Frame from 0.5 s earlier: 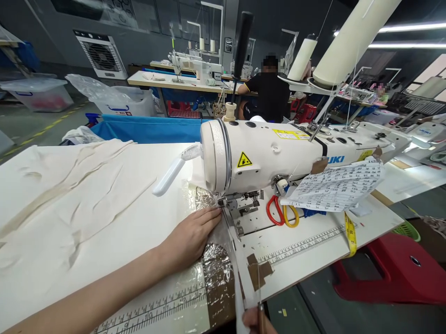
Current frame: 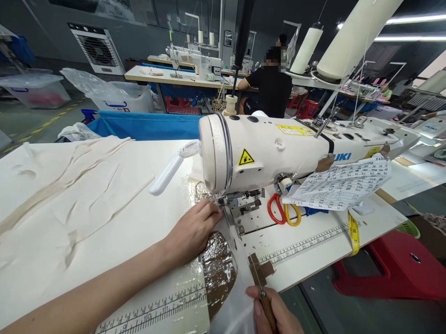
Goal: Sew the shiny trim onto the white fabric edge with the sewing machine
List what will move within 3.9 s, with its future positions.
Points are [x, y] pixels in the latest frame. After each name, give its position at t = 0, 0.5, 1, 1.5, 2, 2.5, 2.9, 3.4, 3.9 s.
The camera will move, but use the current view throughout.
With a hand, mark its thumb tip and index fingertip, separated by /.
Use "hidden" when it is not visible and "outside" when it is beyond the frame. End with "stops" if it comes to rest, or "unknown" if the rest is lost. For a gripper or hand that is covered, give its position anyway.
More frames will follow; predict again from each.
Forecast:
white fabric piece: [239, 283] [231, 283] [225, 273] [221, 265] [193, 282] [216, 245] [213, 239] stops
wooden-handled awl: hidden hidden [246, 257] [241, 248] [203, 267] [235, 232] [230, 228] stops
left hand: [212, 218]/[225, 215] [212, 217]/[224, 214] [212, 219]/[223, 215] [215, 223]/[222, 214] [216, 211]/[216, 218] [215, 206]/[217, 211] stops

